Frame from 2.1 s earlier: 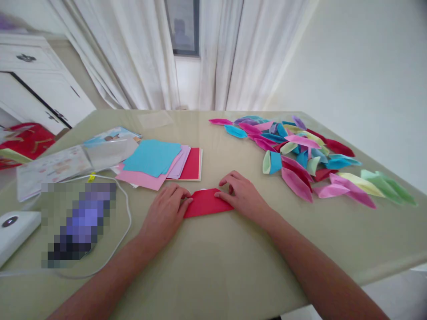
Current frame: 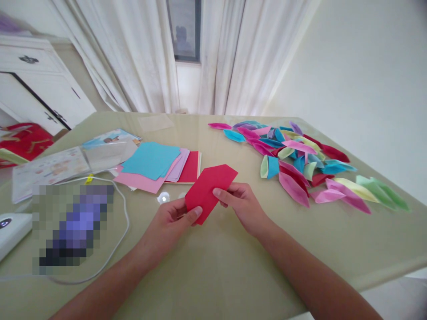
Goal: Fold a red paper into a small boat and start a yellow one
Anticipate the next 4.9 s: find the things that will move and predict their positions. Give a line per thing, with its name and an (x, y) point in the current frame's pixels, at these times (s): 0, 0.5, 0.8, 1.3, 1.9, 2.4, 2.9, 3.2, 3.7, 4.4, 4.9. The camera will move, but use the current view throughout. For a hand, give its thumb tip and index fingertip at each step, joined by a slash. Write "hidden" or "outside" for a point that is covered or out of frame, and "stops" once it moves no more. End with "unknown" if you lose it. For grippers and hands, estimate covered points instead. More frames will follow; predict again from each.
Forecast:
red origami paper: (209, 191) (203, 187) (207, 188) (202, 180) (201, 181) (202, 182) (195, 189) (193, 209) (211, 223) (210, 227) (209, 226)
left hand: (204, 206)/(206, 205) (199, 202)/(198, 201) (204, 207)/(201, 208) (204, 212)/(205, 199) (206, 213)/(207, 201) (207, 212)/(207, 206) (210, 219)/(207, 206) (190, 192)/(192, 193) (201, 208)/(202, 206) (197, 199)/(200, 206) (198, 202)/(202, 205)
right hand: (213, 191)/(214, 198) (209, 217)/(203, 212) (205, 216)/(202, 214) (206, 204)/(210, 200) (204, 205)/(209, 204) (204, 202)/(213, 210) (205, 199)/(212, 216) (196, 217)/(207, 220) (206, 199)/(208, 199) (213, 203)/(203, 206) (206, 209)/(205, 205)

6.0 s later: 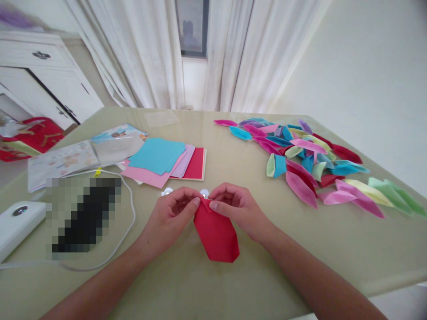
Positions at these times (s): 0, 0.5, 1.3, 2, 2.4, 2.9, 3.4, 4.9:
red origami paper: (216, 231) (207, 228) (207, 227) (204, 227) (204, 229) (200, 231) (199, 230) (199, 226)
right hand: (209, 204)/(210, 200) (206, 206)/(206, 204) (208, 208)/(208, 205) (215, 212)/(201, 210) (211, 207)/(206, 208) (207, 205)/(206, 210) (205, 208)/(206, 211) (207, 203)/(204, 199)

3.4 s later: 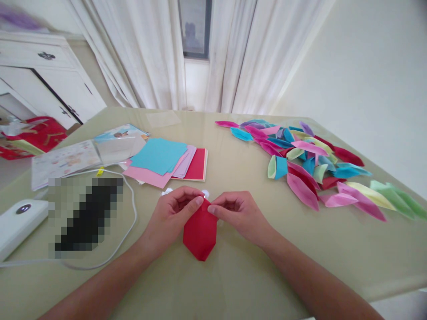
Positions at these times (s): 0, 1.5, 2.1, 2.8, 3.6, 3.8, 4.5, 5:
red origami paper: (200, 230) (200, 226) (203, 236) (212, 232) (210, 236) (210, 231) (206, 231) (202, 234)
right hand: (206, 208)/(207, 212) (208, 204)/(205, 200) (207, 210)/(205, 210) (218, 210)/(202, 209) (213, 216)/(203, 213) (208, 210)/(210, 204) (207, 214)/(212, 211) (208, 212)/(211, 214)

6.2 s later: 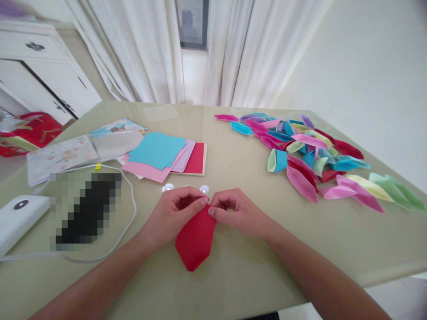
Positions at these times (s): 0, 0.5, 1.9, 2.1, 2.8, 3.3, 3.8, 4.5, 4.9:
red origami paper: (195, 237) (194, 234) (211, 180) (210, 180) (210, 179) (212, 173) (210, 173) stops
left hand: (210, 200)/(208, 204) (213, 207)/(207, 206) (201, 189)/(193, 173) (200, 190)/(198, 177) (195, 182)/(199, 182) (197, 188)/(192, 165) (197, 188)/(188, 164) (196, 190)/(189, 165) (192, 188)/(190, 171)
right hand: (207, 213)/(214, 220) (207, 200)/(211, 208) (226, 175)/(230, 195) (226, 175)/(234, 198) (226, 174)/(235, 198) (227, 171)/(225, 169) (225, 175)/(224, 160) (223, 177)/(223, 162) (222, 177)/(224, 165)

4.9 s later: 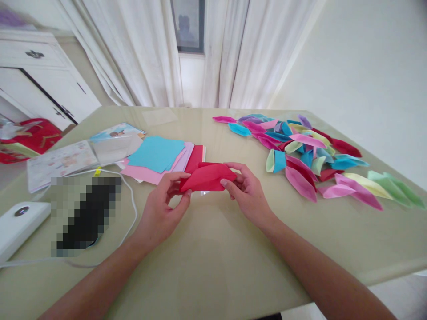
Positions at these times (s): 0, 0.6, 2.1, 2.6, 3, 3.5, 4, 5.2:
red origami paper: (208, 178) (209, 181) (211, 193) (213, 191) (209, 192) (209, 188) (209, 190) (204, 215)
left hand: (191, 191)/(189, 174) (194, 198)/(197, 184) (192, 189)/(188, 181) (193, 191)/(194, 178) (196, 194)/(181, 180) (193, 187)/(182, 188) (193, 187)/(190, 179) (200, 193)/(201, 196)
right hand: (221, 179)/(223, 166) (224, 179)/(227, 182) (213, 195)/(213, 191) (215, 190)/(216, 190) (214, 190)/(216, 191) (212, 195)/(213, 193) (210, 198)/(212, 198) (213, 195)/(215, 192)

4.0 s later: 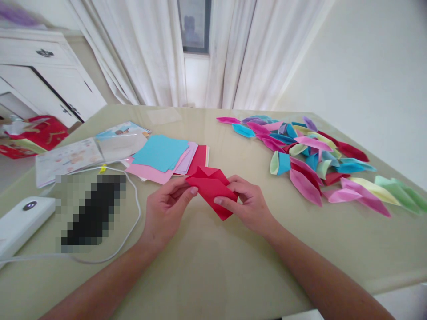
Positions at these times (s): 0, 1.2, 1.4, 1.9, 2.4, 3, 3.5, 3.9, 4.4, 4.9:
red origami paper: (213, 190) (208, 216) (209, 221) (206, 227) (210, 229) (214, 214) (207, 182) (212, 199) (206, 209) (208, 223)
left hand: (198, 188)/(195, 179) (204, 194)/(205, 197) (205, 196)/(204, 202) (207, 199)/(201, 203) (212, 203)/(213, 203) (208, 196)/(208, 193) (199, 186)/(185, 167) (204, 201)/(211, 184) (203, 196)/(204, 196) (208, 206)/(207, 210)
right hand: (215, 199)/(217, 198) (218, 196)/(219, 193) (214, 203)/(219, 199) (219, 198)/(218, 202) (218, 199)/(217, 205) (216, 200)/(217, 201) (224, 186)/(225, 180) (220, 198)/(217, 186) (215, 209)/(213, 191) (223, 203)/(226, 206)

